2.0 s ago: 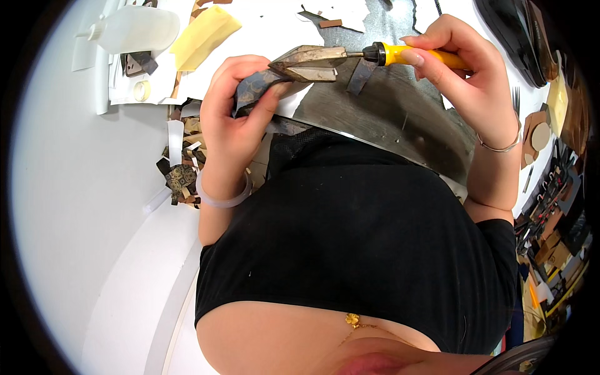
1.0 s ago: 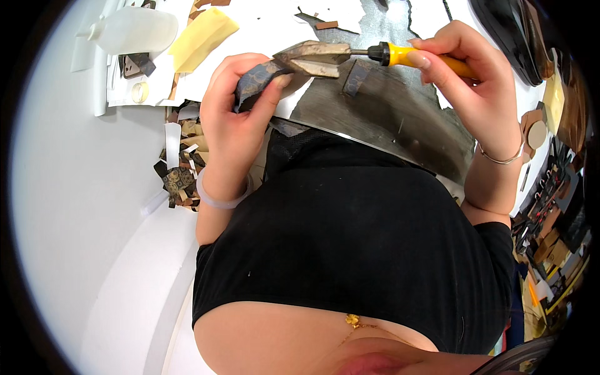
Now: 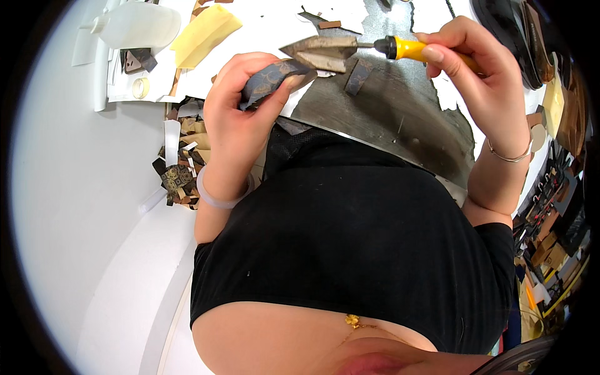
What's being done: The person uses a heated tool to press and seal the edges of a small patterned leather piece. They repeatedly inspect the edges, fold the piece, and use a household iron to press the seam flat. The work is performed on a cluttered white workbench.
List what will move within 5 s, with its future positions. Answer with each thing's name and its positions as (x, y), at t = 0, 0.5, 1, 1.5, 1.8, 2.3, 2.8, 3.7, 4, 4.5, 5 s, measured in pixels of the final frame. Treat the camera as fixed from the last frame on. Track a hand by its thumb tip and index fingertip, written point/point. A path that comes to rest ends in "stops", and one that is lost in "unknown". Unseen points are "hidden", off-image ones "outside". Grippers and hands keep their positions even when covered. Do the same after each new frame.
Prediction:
mini iron with yellow handle: (383, 46) (368, 56) (390, 44) (373, 53) (361, 47) (397, 3) (359, 53) hidden hidden hidden hidden
blue floral fabric piece on cardboard form: (275, 78) (266, 84) (274, 79) (270, 81) (270, 81) (262, 78) (249, 90) (248, 83) (257, 78) (257, 76) (264, 85)
left hand: (294, 83)/(279, 68) (294, 84)/(283, 66) (294, 84)/(283, 71) (290, 82)/(279, 69) (294, 84)/(283, 65) (274, 90)/(261, 68) (266, 95)/(257, 76) (256, 89)/(246, 74) (262, 86)/(252, 70) (270, 82)/(257, 66) (268, 98)/(263, 75)
right hand: (429, 55)/(427, 49) (416, 63)/(416, 53) (433, 55)/(432, 46) (411, 59)/(416, 56) (407, 53)/(409, 45) (436, 19)/(433, 15) (403, 60)/(404, 52) unknown

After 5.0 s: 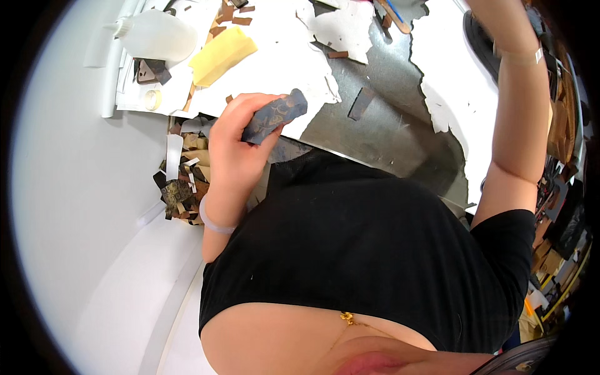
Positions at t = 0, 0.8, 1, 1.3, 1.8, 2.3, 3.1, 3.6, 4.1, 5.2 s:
blue floral fabric piece on cardboard form: (276, 114) (282, 126) (278, 133) (278, 130) (283, 122) (284, 123) (289, 115) (287, 108) (290, 104) (302, 102)
left hand: (278, 127)/(275, 105) (252, 146)/(244, 136) (237, 135)/(234, 133) (247, 139)/(238, 113) (262, 139)/(254, 113) (264, 147)/(251, 120) (268, 140)/(275, 123) (262, 135)/(284, 121) (286, 126)/(271, 137) (287, 119)/(283, 103)
right hand: outside (315, 107)/(304, 93) (320, 105)/(310, 90) (325, 101)/(316, 87) (335, 93)/(323, 81) (336, 92)/(325, 81) (334, 92)/(324, 80) (339, 90)/(327, 80) (332, 94)/(324, 79) (334, 96)/(326, 82)

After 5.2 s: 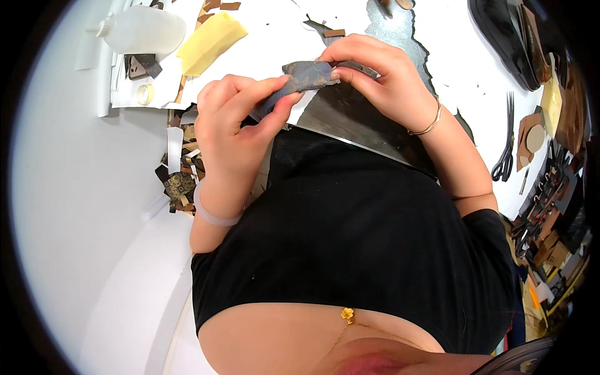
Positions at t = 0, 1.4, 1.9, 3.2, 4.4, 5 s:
blue floral fabric piece on cardboard form: (300, 80) (296, 89) (288, 93) (292, 87) (300, 80) (298, 85)
left hand: (284, 99)/(279, 80) (294, 102)/(287, 64) (268, 107)/(262, 99) (264, 113)/(295, 91) (303, 93)/(292, 72) (294, 99)/(289, 79)

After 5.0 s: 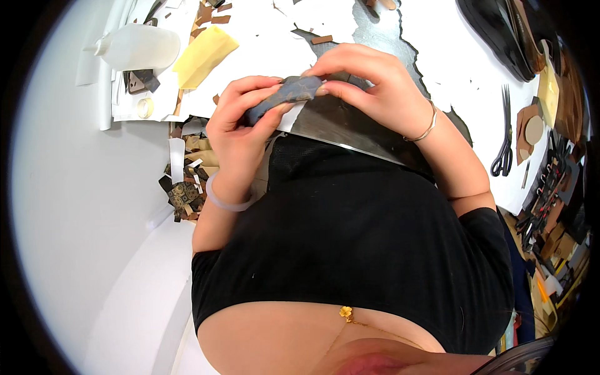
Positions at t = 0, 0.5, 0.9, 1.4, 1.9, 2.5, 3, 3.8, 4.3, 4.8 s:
blue floral fabric piece on cardboard form: (288, 94) (262, 96) (269, 108) (273, 118) (278, 142) (279, 141) (288, 154) (309, 124) (314, 112) (314, 125)
left hand: (285, 107)/(279, 89) (223, 90)/(234, 74) (227, 101)/(239, 81) (249, 135)/(244, 112) (248, 166)/(249, 126) (261, 157)/(248, 133) (270, 169)/(250, 138) (298, 142)/(286, 115) (276, 112)/(257, 58) (267, 119)/(265, 83)
right hand: (327, 91)/(313, 70) (321, 96)/(307, 55) (320, 114)/(305, 77) (333, 121)/(322, 86) (311, 148)/(297, 124) (316, 142)/(302, 112) (318, 184)/(311, 138) (338, 132)/(326, 103) (356, 116)/(345, 89) (364, 122)/(351, 95)

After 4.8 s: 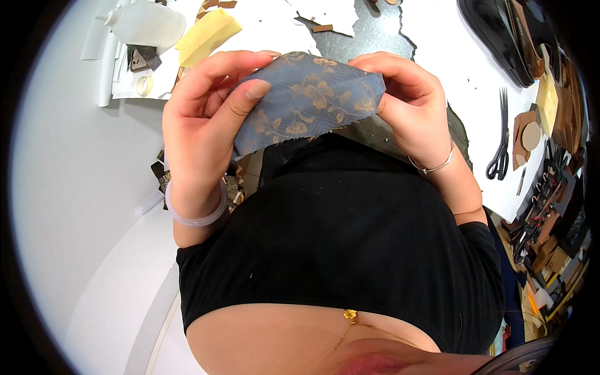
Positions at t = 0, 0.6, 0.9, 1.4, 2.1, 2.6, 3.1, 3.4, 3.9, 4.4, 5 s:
blue floral fabric piece on cardboard form: (307, 97) (319, 90) (326, 56) (356, 67) (346, 71) (350, 70) (350, 85) (358, 85) (347, 84) (315, 82) (316, 92)
left hand: (260, 86)/(262, 51) (247, 84)/(268, 60) (357, 139)/(348, 62) (320, 102)/(335, 72) (312, 110)/(292, 89) (343, 103)/(354, 68) (351, 112)/(345, 72) (336, 100)/(342, 68) (342, 108)/(323, 12) (283, 104)/(282, 83) (288, 123)/(290, 110)
right hand: (359, 101)/(346, 72) (362, 97)/(352, 70) (360, 82)/(355, 60) (377, 84)/(374, 51) (383, 87)/(380, 60) (380, 85)/(375, 61) (378, 87)/(372, 62) (379, 87)/(370, 61) (386, 81)/(372, 57) (349, 66)/(328, 43) (356, 66)/(335, 41)

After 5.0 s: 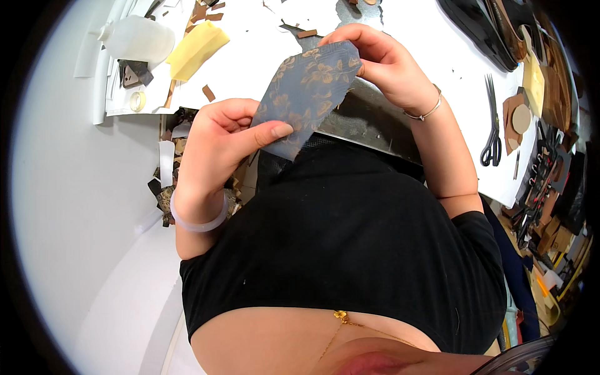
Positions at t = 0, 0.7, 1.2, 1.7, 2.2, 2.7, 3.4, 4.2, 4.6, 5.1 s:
blue floral fabric piece on cardboard form: (305, 94) (304, 89) (302, 91) (301, 91) (299, 92) (304, 87) (304, 95) (311, 85) (337, 60) (415, 22)
left hand: (280, 126)/(281, 114) (277, 118)/(274, 111) (275, 117)/(271, 110) (277, 117)/(272, 111) (279, 117)/(266, 113) (288, 124)/(267, 74) (303, 143)/(297, 68) (314, 139)/(261, 44) (295, 107)/(252, 32) (393, 50)/(417, 22)
right hand: (341, 66)/(319, 44) (340, 64)/(321, 42) (343, 62)/(323, 42) (343, 64)/(321, 41) (340, 63)/(322, 45) (339, 66)/(317, 45) (336, 75)/(313, 39) (324, 153)/(310, 56) (333, 112)/(331, 36) (336, 72)/outside

